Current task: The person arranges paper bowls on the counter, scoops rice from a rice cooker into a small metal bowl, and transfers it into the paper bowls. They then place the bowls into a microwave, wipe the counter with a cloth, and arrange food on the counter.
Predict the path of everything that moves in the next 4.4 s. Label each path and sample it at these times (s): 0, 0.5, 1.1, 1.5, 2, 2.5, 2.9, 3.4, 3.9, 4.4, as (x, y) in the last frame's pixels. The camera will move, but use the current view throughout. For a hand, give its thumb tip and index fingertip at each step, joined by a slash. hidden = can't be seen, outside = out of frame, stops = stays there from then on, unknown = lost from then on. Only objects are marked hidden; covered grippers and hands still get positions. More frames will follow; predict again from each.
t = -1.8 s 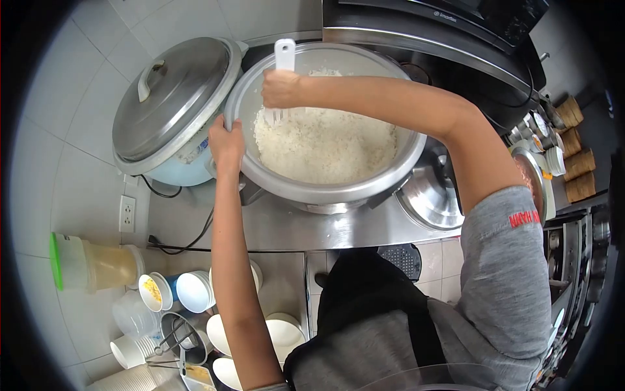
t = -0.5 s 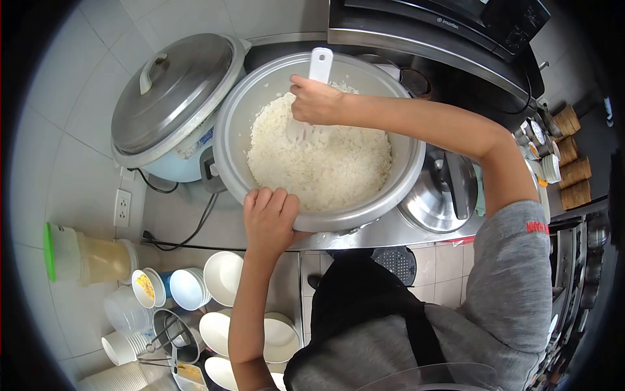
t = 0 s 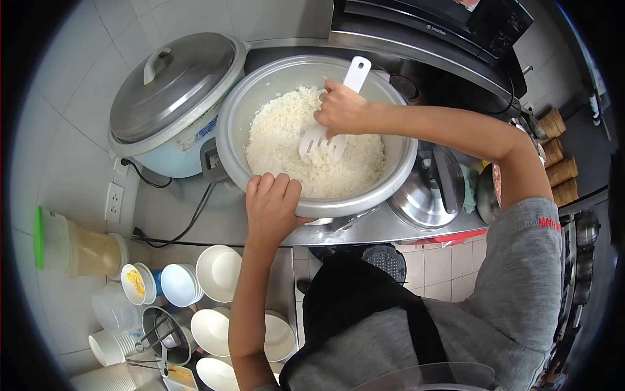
white slotted rice paddle: (337, 111) (358, 86) (362, 122) (375, 90) (377, 126) (314, 125) (337, 106) (328, 123) (316, 102) (310, 110)
left hand: (318, 216)/(292, 197) (316, 219)/(294, 200) (316, 217)/(294, 198) (318, 215)/(298, 196) (320, 214)/(296, 195) (315, 216)/(293, 191) (318, 213)/(288, 189) (316, 211)/(281, 190) (232, 147)/(212, 123) (233, 147)/(213, 124)
right hand: (334, 137)/(338, 121) (351, 101)/(355, 92) (358, 148)/(363, 133) (369, 103)/(371, 97) (365, 154)/(376, 134) (300, 147)/(309, 134) (325, 124)/(337, 109) (313, 146)/(328, 130) (305, 110)/(319, 99) (298, 120)/(309, 109)

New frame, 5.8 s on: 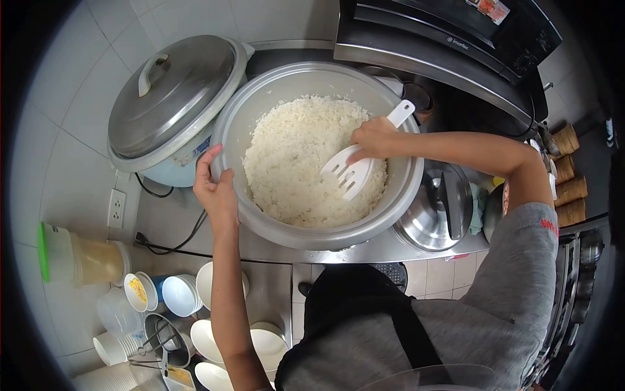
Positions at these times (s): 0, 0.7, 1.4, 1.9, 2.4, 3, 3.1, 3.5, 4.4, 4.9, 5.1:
white slotted rice paddle: (363, 153) (284, 135) (275, 107) (276, 86) (299, 79) (334, 112) (339, 115) (347, 91) (359, 130) (324, 121) (334, 119)
left hand: (230, 172)/(221, 147) (230, 170)/(229, 151) (229, 170)/(229, 151) (230, 170)/(231, 153) (328, 241)/(305, 215) (334, 248)/(298, 227) (335, 249)/(298, 228) (339, 248)/(299, 227) (344, 243)/(307, 224) (333, 245)/(306, 224) (331, 244)/(305, 223)
right hand: (351, 165)/(365, 149) (282, 152)/(283, 149) (271, 131)/(272, 126) (271, 105)/(273, 101) (296, 94)/(296, 90) (325, 131)/(327, 127) (330, 131)/(331, 127) (343, 113)/(343, 110) (353, 163)/(358, 159) (322, 138)/(327, 132) (326, 162)/(329, 156)

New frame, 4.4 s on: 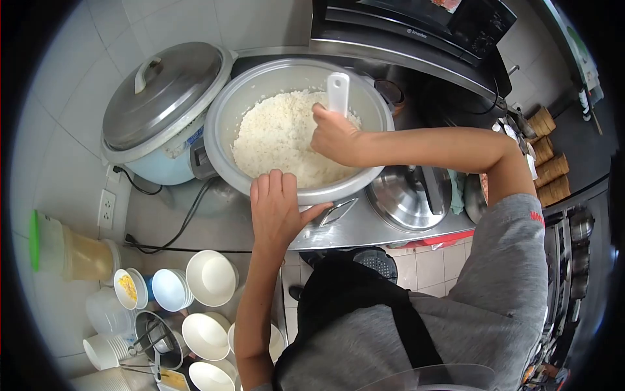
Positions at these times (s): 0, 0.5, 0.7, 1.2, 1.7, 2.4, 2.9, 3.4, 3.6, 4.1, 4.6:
white slotted rice paddle: (335, 115) (304, 112) (313, 107) (279, 126) (292, 108) (166, 337) (163, 327) stops
small metal bowl: hidden hidden hidden hidden hidden hidden hidden (153, 334) (152, 339) (146, 351) (134, 351)
left hand: (328, 205)/(292, 188) (318, 208)/(291, 187) (316, 207)/(291, 186) (308, 208)/(287, 188) (297, 208)/(274, 190) (157, 354)/(157, 355) (149, 334)/(149, 336) (145, 334)/(143, 341) (142, 336)/(139, 338) (136, 347)/(125, 345) (140, 363)/(126, 363)
right hand: (331, 139)/(335, 137) (303, 123)/(306, 118) (307, 140)/(309, 135) (267, 153)/(268, 146) (280, 120)/(274, 115) (158, 337)/(155, 334) (147, 366)/(145, 372) (110, 347)/(108, 352) (105, 334)/(102, 339) (109, 329)/(107, 332) (119, 328)/(115, 329)

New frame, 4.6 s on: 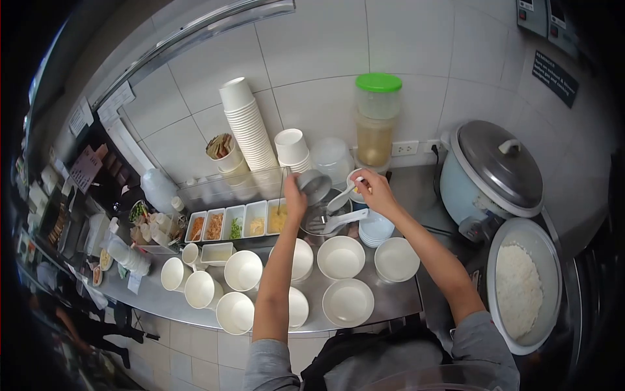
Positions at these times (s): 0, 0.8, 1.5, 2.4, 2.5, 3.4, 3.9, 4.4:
white solid rice paddle: (343, 196) (447, 230) (534, 259) (511, 308) (511, 305) (540, 268) (508, 293) (508, 306)
small metal bowl: (312, 187) (343, 222) (379, 262) (519, 239) (519, 238) (526, 258) (524, 247) (525, 241)
left hand: (300, 191)/(298, 177) (195, 324)/(185, 320) (373, 272)/(372, 258) (509, 229)/(513, 220) (508, 230)/(512, 220) (528, 239)/(527, 242) (522, 231)/(525, 231) (521, 227)/(524, 226)
right hand: (357, 181)/(355, 177) (349, 204)/(348, 197) (539, 248)/(539, 240) (512, 313)/(511, 316) (511, 309)/(511, 313) (541, 283)/(543, 270) (509, 297)/(507, 299) (510, 312)/(510, 318)

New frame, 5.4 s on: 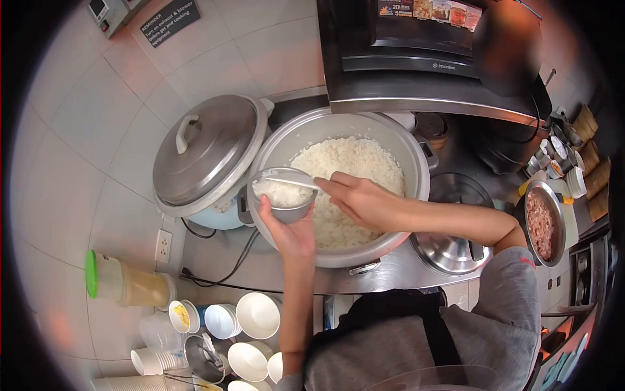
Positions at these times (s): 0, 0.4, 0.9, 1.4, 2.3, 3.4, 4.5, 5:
white solid rice paddle: (311, 186) (343, 196) (355, 195) (371, 202) (304, 192) (309, 186) (262, 215) (257, 286)
small metal bowl: (284, 194) (274, 197) (276, 198) (274, 199) (279, 191) (299, 198) (219, 251) (257, 313)
left hand: (257, 198)/(268, 179) (248, 201)/(257, 185) (250, 202)/(258, 185) (248, 206)/(257, 187) (283, 187)/(247, 177) (271, 189)/(284, 177) (199, 274)/(195, 235) (268, 311)/(238, 308)
right hand: (336, 193)/(319, 173) (351, 190)/(352, 192) (362, 199)/(364, 199) (376, 194)/(383, 195) (315, 193)/(296, 188) (325, 184)/(303, 177) (271, 218)/(254, 208) (275, 292)/(252, 279)

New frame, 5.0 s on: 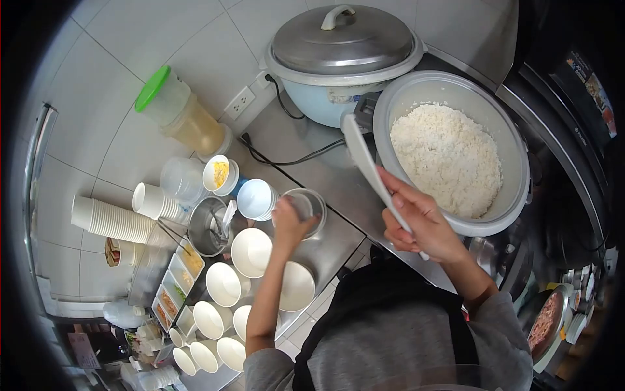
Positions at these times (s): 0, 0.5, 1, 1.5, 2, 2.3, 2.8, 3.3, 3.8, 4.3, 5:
white solid rice paddle: (377, 180) (290, 205) (269, 196) (448, 95) (434, 144) (428, 159) (463, 156) (450, 108) (470, 185) (476, 127) (458, 155)
small metal bowl: (302, 212) (249, 225) (243, 250) (349, 181) (412, 97) (413, 98) (396, 107) (418, 114) (415, 111) (417, 121) (421, 118)
left hand: (314, 217)/(286, 196) (259, 232)/(244, 230) (220, 263)/(234, 245) (290, 183)/(347, 149) (388, 87)/(396, 80) (393, 83)/(399, 80) (376, 99)/(382, 92) (393, 100)/(407, 96) (391, 97)/(405, 93) (392, 111)/(405, 105) (405, 101)/(413, 103)
right hand: (396, 196)/(371, 170) (309, 221)/(312, 215) (292, 222)/(293, 214) (458, 118)/(455, 115) (437, 146)/(436, 147) (432, 164)/(434, 166) (468, 156)/(477, 164) (458, 117)/(455, 112) (469, 185)/(470, 185) (484, 131)/(484, 137) (463, 157)/(459, 156)

